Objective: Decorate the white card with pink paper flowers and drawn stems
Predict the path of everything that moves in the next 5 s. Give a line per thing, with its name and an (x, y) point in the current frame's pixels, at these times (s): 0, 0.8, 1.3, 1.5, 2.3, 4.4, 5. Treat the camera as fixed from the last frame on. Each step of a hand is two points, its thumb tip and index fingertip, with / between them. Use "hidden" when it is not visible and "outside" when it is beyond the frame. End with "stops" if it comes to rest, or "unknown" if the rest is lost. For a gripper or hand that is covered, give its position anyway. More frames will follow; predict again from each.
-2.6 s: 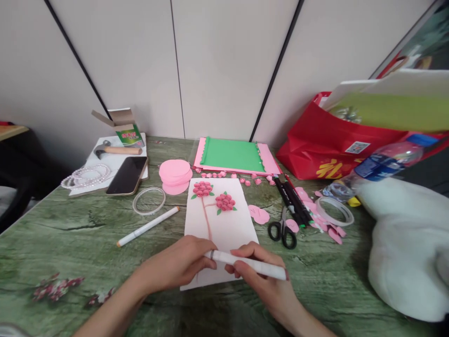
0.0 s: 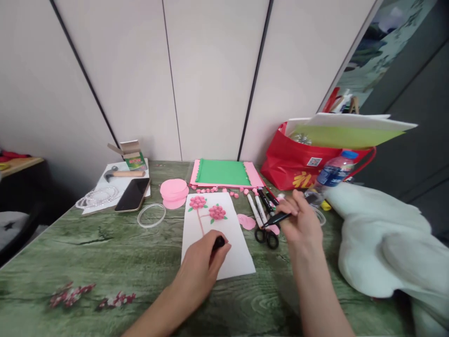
black marker with brown end: (288, 213) (236, 275) (231, 283) (234, 280) (231, 275) (255, 255) (252, 256)
black marker cap: (219, 242) (189, 233) (191, 234) (191, 234) (193, 235) hidden (188, 233)
left hand: (226, 247)/(224, 251) (196, 235)/(191, 239) (196, 234)/(190, 238) (195, 234)/(189, 237) (193, 237)/(190, 238) unknown
right hand: (299, 187)/(308, 203) (224, 272)/(220, 270) (219, 286)/(214, 280) (223, 284)/(217, 270) (219, 276)/(213, 268) (247, 256)/(241, 256) (237, 265)/(234, 264)

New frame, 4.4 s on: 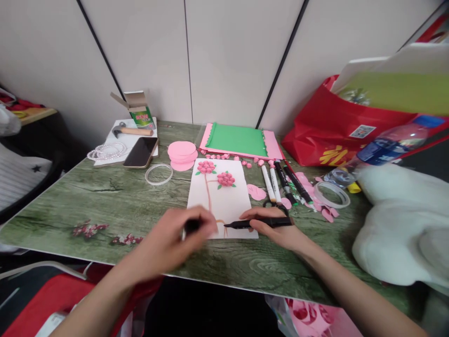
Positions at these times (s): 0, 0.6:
right hand: (250, 223)/(243, 222) (237, 229)/(235, 228)

